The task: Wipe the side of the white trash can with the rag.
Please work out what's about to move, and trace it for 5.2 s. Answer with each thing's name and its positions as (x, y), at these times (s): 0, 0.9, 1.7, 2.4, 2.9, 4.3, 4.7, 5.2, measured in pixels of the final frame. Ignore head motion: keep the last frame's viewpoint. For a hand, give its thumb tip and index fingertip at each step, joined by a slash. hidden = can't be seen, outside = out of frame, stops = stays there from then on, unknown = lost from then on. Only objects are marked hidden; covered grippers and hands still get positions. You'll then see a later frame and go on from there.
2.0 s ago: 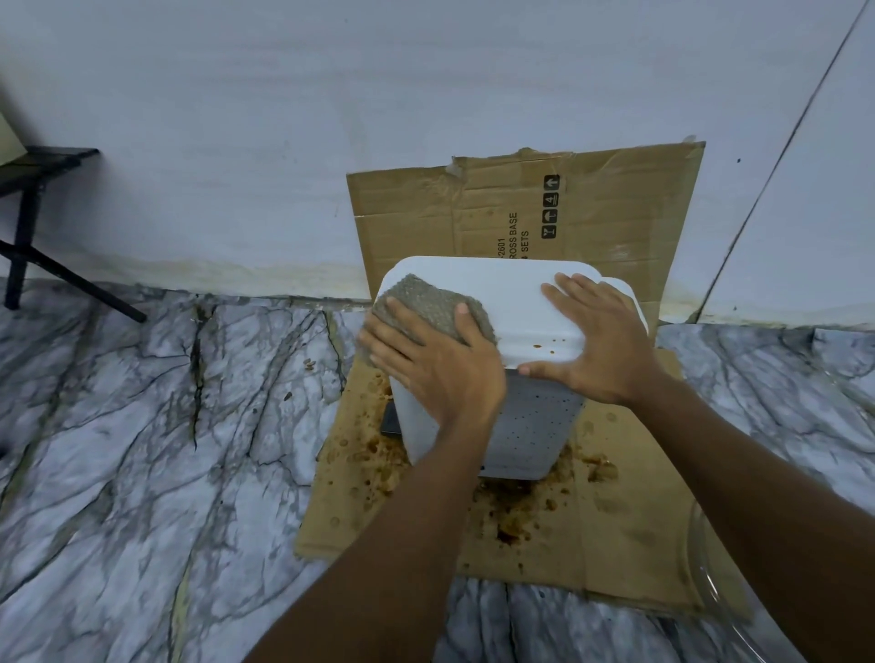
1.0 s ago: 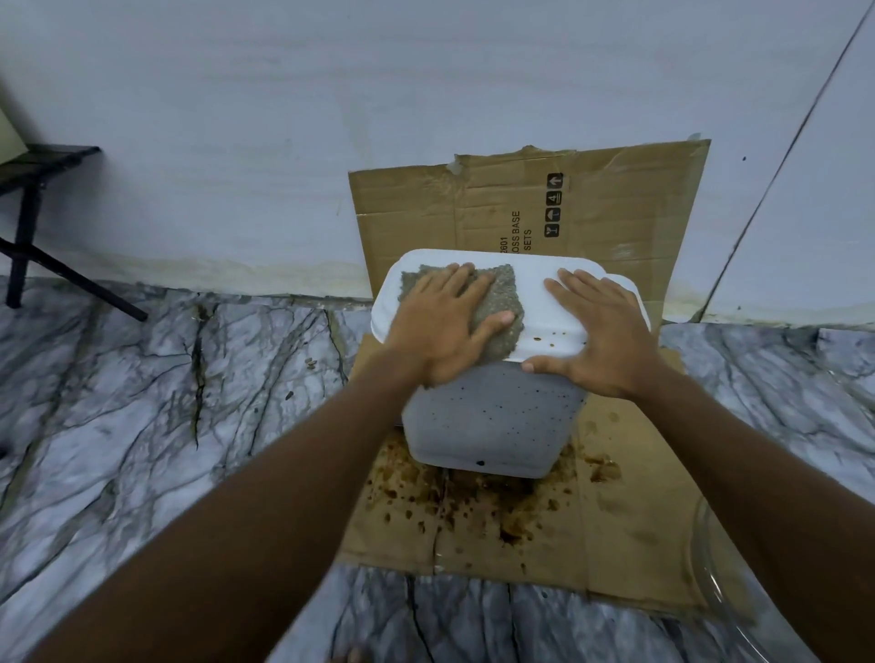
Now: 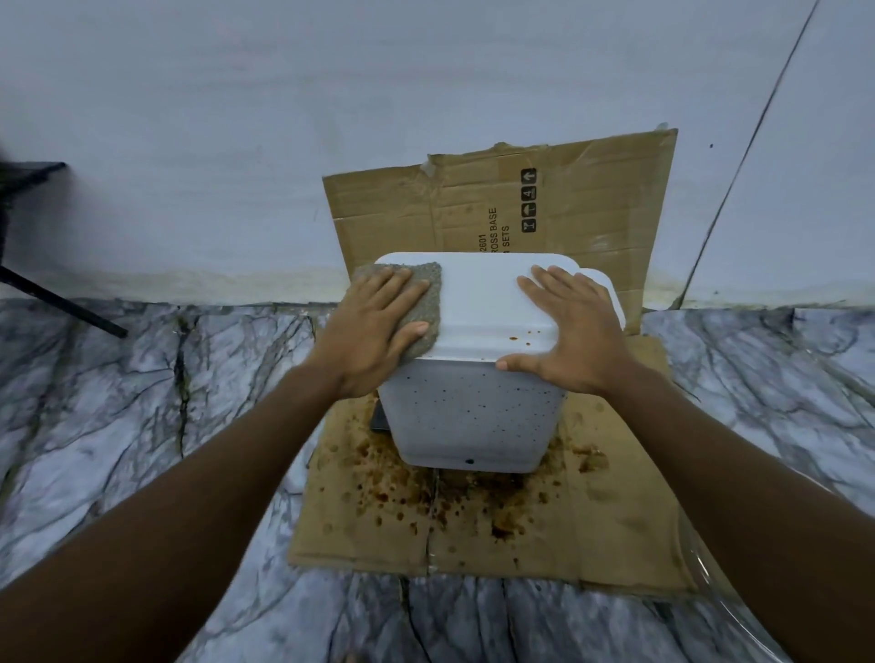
grey-brown rag: (398, 309) (436, 316) (421, 312) (416, 316) (404, 316) (427, 306) (381, 310) (409, 312)
left hand: (424, 320)/(419, 278) (468, 349)/(470, 292) (445, 345)/(450, 285) (449, 343)/(441, 288) (432, 348)/(430, 289) (470, 328)/(464, 275) (388, 320)/(397, 275) (455, 290)/(403, 276)

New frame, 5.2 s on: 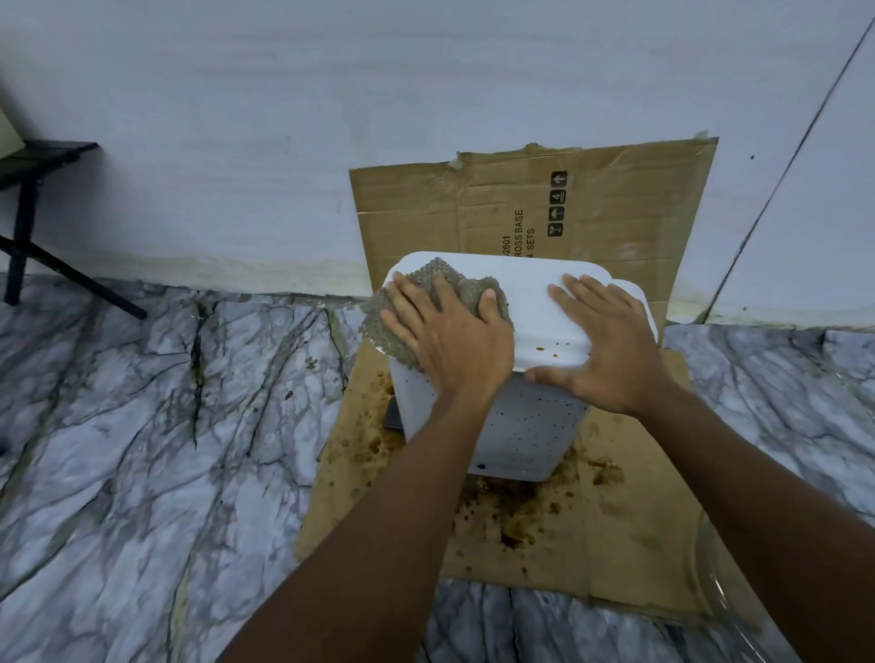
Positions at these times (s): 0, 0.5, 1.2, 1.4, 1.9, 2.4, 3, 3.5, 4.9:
grey-brown rag: (435, 312) (441, 317) (473, 318) (438, 308) (437, 292) (448, 310) (451, 307) (420, 305) (549, 319)
left hand: (484, 292)/(430, 274) (494, 291)/(438, 269) (534, 313)/(499, 280) (479, 311)/(469, 274) (485, 272)/(468, 244) (459, 334)/(469, 276) (467, 325)/(467, 270) (419, 321)/(425, 270) (477, 328)/(470, 268)
right hand: (528, 369)/(555, 283) (530, 369)/(554, 286) (534, 363)/(553, 285) (531, 369)/(555, 279) (529, 362)/(555, 276) (530, 366)/(557, 280) (527, 363)/(554, 279) (528, 364)/(556, 278) (539, 338)/(541, 290)

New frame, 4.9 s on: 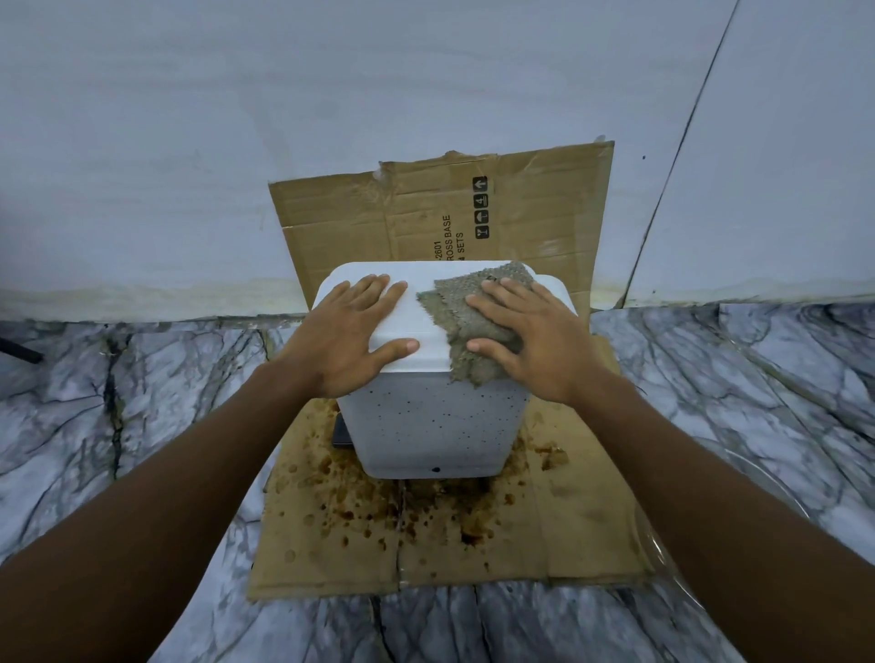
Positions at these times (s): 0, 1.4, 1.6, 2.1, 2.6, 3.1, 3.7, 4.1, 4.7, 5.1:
grey-brown rag: (480, 320) (499, 315) (470, 318) (508, 317) (504, 316) (477, 320) (475, 336) (511, 328) (518, 320) (510, 317)
right hand: (472, 340)/(470, 293) (498, 336)/(485, 294) (449, 335)/(448, 290) (497, 335)/(494, 287) (502, 334)/(491, 290) (444, 335)/(452, 292) (434, 354)/(457, 308) (478, 349)/(502, 300) (498, 336)/(509, 291) (498, 347)/(500, 293)

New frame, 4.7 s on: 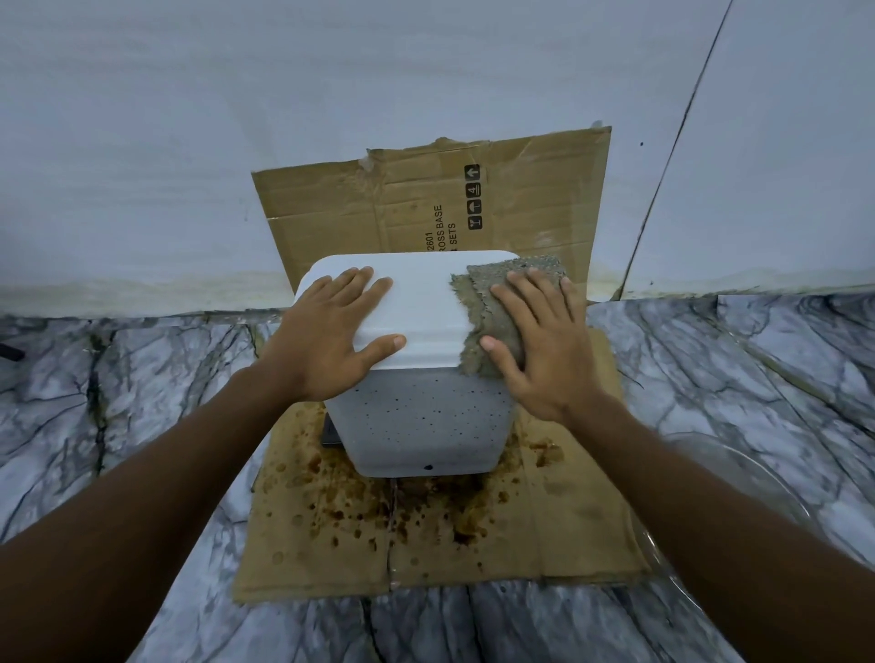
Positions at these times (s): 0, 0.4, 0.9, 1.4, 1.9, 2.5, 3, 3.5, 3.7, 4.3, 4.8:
grey-brown rag: (510, 314) (501, 312) (439, 320) (441, 320) (471, 304) (447, 308) (461, 314) (459, 314) (422, 319) (469, 306) (407, 307)
left hand: (398, 332)/(385, 275) (402, 328)/(388, 271) (396, 341)/(384, 269) (499, 344)/(486, 277) (534, 322)/(504, 275) (494, 330)/(486, 276) (520, 349)/(498, 286) (524, 346)/(490, 286) (477, 350)/(461, 286) (540, 320)/(502, 279) (473, 321)/(443, 280)
right hand: (489, 332)/(500, 284) (489, 343)/(491, 286) (396, 338)/(408, 291) (518, 389)/(516, 282) (531, 351)/(520, 275) (532, 353)/(517, 278) (534, 344)/(516, 277) (531, 333)/(516, 277) (529, 333)/(514, 278) (530, 350)/(519, 276) (525, 346)/(515, 277)

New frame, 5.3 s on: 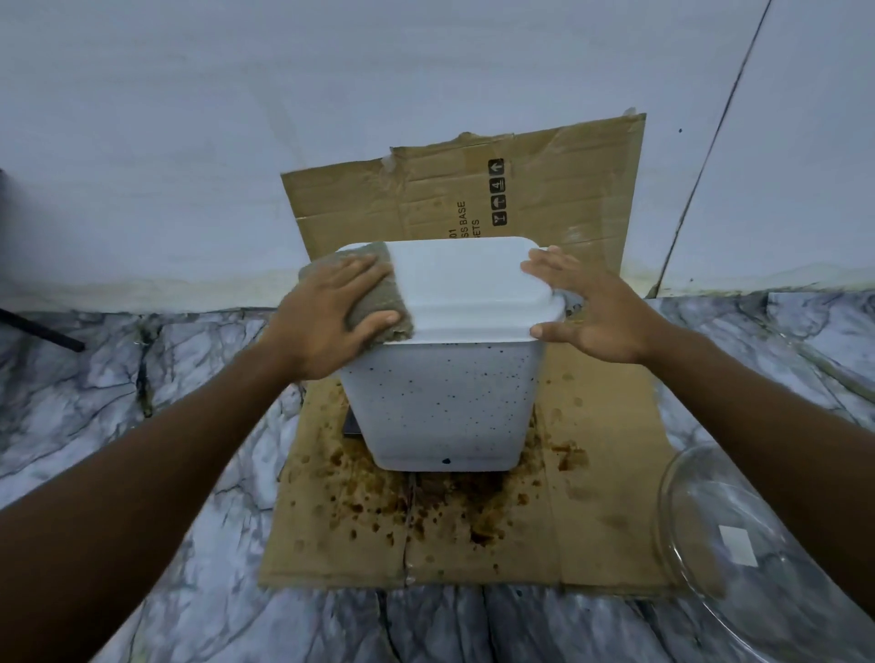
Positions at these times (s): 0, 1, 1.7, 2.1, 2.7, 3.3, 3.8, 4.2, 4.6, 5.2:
grey-brown rag: (358, 294) (385, 272) (385, 270) (385, 263) (396, 304) (397, 298) (399, 305) (453, 303) (456, 300) (476, 304)
left hand: (394, 309)/(382, 261) (419, 254)/(404, 236) (408, 252)/(385, 229) (409, 246)/(385, 215) (405, 298)/(357, 277) (407, 285)/(356, 274) (403, 293)/(361, 278) (490, 304)/(458, 263) (486, 285)/(443, 262) (519, 299)/(485, 260)
right hand: (530, 329)/(526, 262) (471, 286)/(483, 231) (471, 263)/(480, 226) (475, 250)/(481, 218) (477, 243)/(480, 215) (477, 242)/(480, 214) (489, 242)/(486, 213) (494, 243)/(488, 214) stops

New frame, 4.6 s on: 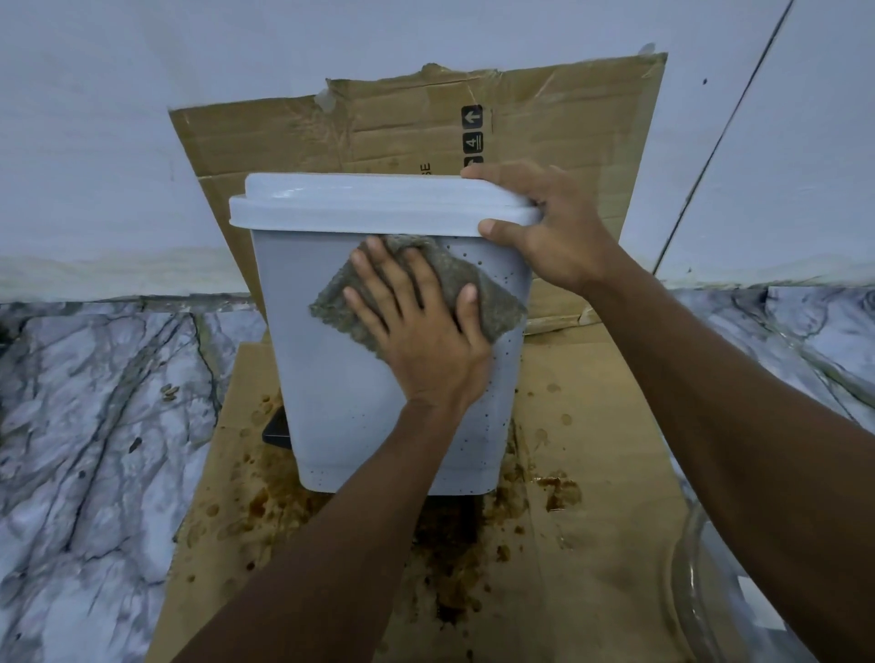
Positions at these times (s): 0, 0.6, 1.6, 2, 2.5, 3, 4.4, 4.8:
grey-brown rag: (417, 301) (447, 307) (460, 379) (454, 415) (449, 360) (410, 384) (368, 334) (365, 453)
left hand: (461, 280)/(399, 245) (506, 301)/(459, 244) (509, 389)/(506, 330) (502, 430)/(496, 373) (503, 369)/(486, 308) (457, 392)/(451, 332) (417, 336)/(383, 278) (393, 440)/(342, 404)

